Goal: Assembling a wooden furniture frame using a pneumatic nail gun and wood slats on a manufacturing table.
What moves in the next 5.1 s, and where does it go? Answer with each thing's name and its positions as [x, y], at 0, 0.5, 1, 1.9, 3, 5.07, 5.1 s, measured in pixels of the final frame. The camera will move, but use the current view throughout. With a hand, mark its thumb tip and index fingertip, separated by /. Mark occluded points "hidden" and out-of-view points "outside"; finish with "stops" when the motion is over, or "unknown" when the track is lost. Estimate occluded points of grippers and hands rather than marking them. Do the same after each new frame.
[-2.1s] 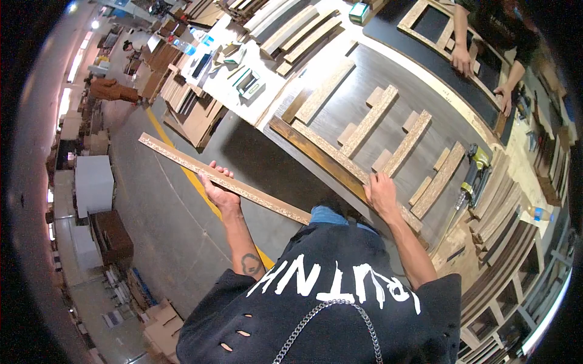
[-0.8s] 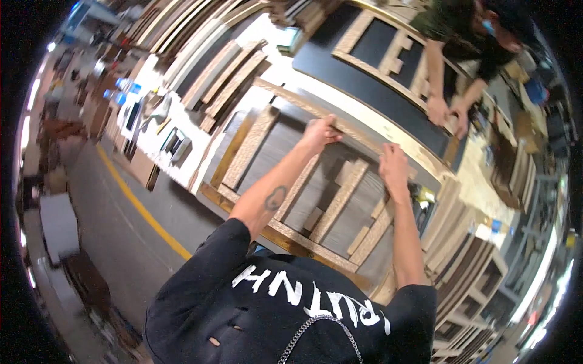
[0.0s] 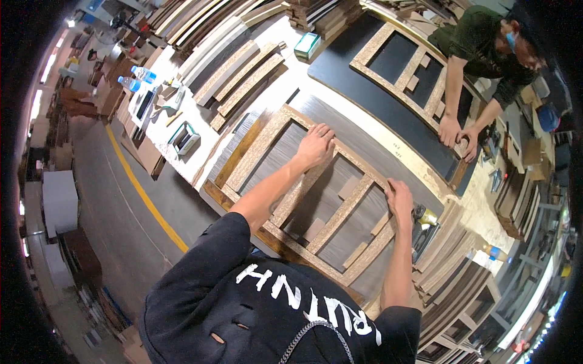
long particleboard strip: [339, 148] [348, 156] [358, 160] [358, 160] [360, 166] [365, 169] [365, 169]
short particleboard slat with two blocks: [371, 250] [371, 250] [371, 250] [380, 243] [386, 240] [379, 240] [379, 240]
left hand: [332, 141]/[331, 132] [318, 147]/[322, 130] [307, 207]/[309, 197] [373, 205]/[383, 195] [395, 200]/[397, 189] [395, 209]/[396, 192] [394, 208]/[396, 191]
right hand: [388, 190]/[390, 180] [409, 232]/[422, 229] [408, 236]/[419, 238] [366, 237]/[383, 238] [384, 213]/[404, 212] stops

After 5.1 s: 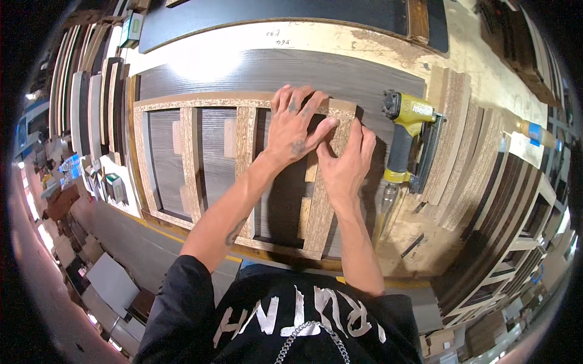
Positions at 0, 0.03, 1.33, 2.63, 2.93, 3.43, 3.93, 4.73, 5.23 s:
long particleboard strip: [242, 98] [242, 98] [230, 101] [230, 101] [230, 101] [230, 101] [230, 101] hidden hidden
yellow pneumatic nail gun: [410, 130] [410, 130] [409, 145] [393, 138] [390, 132] [371, 126] [417, 210] [377, 234] [378, 233]
left hand: [334, 122]/[322, 95] [333, 122]/[320, 95] [345, 125]/[335, 99] [350, 131]/[338, 97] [348, 131]/[336, 97] [338, 124]/[331, 92] [341, 124]/[327, 88] [326, 233]/[342, 220] [320, 228]/[338, 219]
right hand: [322, 143]/[355, 120] [322, 143]/[354, 120] [408, 169]/[416, 137] [390, 163]/[390, 136] [391, 158]/[386, 128] [370, 150]/[368, 128] [397, 222]/[411, 202] [365, 248]/[386, 234] [314, 252]/[328, 245]

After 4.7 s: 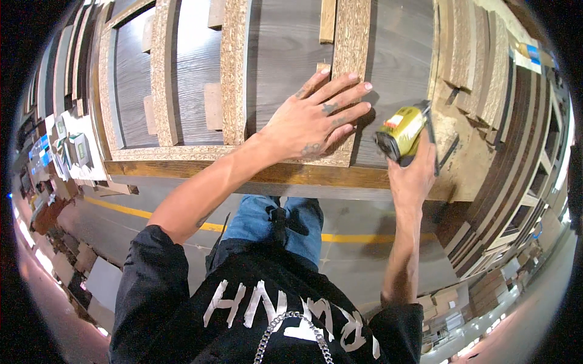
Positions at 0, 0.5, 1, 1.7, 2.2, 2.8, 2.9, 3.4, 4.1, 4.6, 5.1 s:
yellow pneumatic nail gun: [406, 134] [407, 132] [407, 132] [407, 132] [407, 132] [437, 192] [419, 204] [380, 196] [378, 201] [369, 200] [362, 196]
left hand: [347, 127]/[366, 106] [337, 123]/[361, 105] [336, 122]/[361, 107] [336, 135]/[357, 107] [324, 168]/[358, 109] [329, 164]/[360, 116] [327, 163]/[359, 117] [329, 167]/[358, 119] stops
right hand: [394, 154]/[419, 129] [332, 163]/[350, 150] [329, 167]/[349, 152] [329, 167]/[347, 153] [375, 164]/[396, 149] [414, 211]/[428, 191] [398, 218]/[417, 190] [374, 209]/[384, 174] [364, 216]/[381, 183] [362, 203]/[380, 178] [353, 204]/[368, 172]

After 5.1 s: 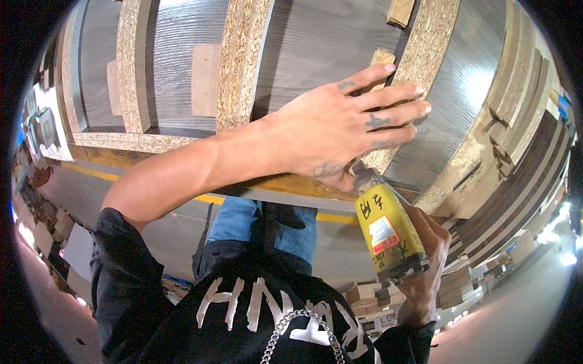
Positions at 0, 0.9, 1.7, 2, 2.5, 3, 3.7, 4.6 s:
yellow pneumatic nail gun: [387, 226] [456, 177] [462, 162] stops
short particleboard slat with two blocks: [424, 50] [424, 50] [416, 50] [410, 40] [424, 63] [441, 71] [439, 78] [440, 69]
left hand: [354, 183]/[407, 135] [299, 197]/[316, 161] [190, 214]/[187, 195] [143, 170]/[147, 146] [130, 108]/[150, 83] [115, 121]/[138, 97] [110, 84]/[140, 59] [129, 36]/[160, 13]
right hand: [382, 241]/[398, 197] [436, 182]/[462, 168] [377, 45]/[402, 58] [374, 44]/[409, 63] [407, 60]/[431, 71] [437, 58]/[461, 76] [442, 55]/[454, 72] [409, 93]/[454, 91]

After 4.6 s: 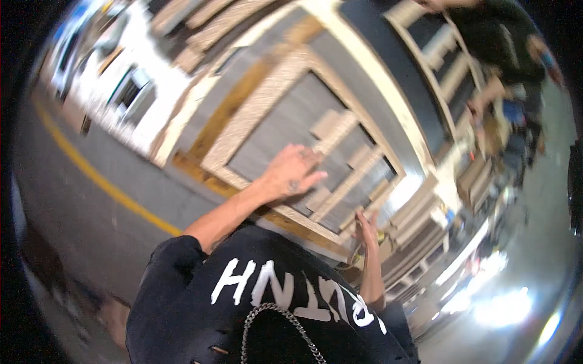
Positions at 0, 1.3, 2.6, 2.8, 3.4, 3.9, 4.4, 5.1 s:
yellow pneumatic nail gun: [373, 240] [373, 240] [373, 240] [373, 240] [373, 240] [373, 240] [365, 241] [401, 190]
left hand: [324, 177]/[319, 159] [351, 171]/[354, 135] [360, 179]/[371, 142] [364, 168]/[384, 135] [361, 165]/[375, 129] [360, 166]/[375, 130] [362, 168]/[373, 131] [364, 173]/[377, 138]
right hand: [359, 214]/[375, 213] [345, 216]/[369, 208] [345, 218]/[367, 208] [345, 217]/[363, 208] [346, 217]/[368, 208] [359, 222]/[371, 218] [345, 248]/[372, 242] [391, 198]/[396, 191]

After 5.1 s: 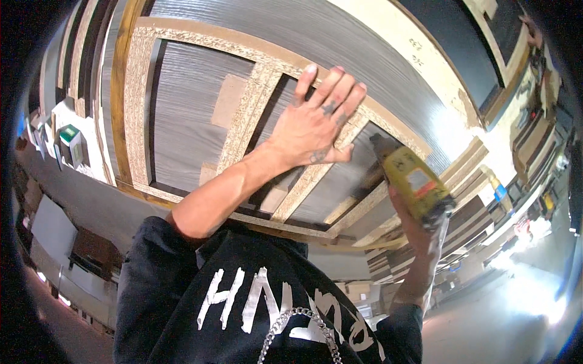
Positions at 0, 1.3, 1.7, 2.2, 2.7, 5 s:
yellow pneumatic nail gun: [414, 182] [391, 164] [386, 160] [382, 159] [325, 263] [283, 253]
right hand: [392, 197]/[406, 180] [381, 183]/[392, 156] [378, 183]/[388, 154] [374, 179]/[385, 149] [327, 269]/[334, 245] [285, 262]/[293, 240]

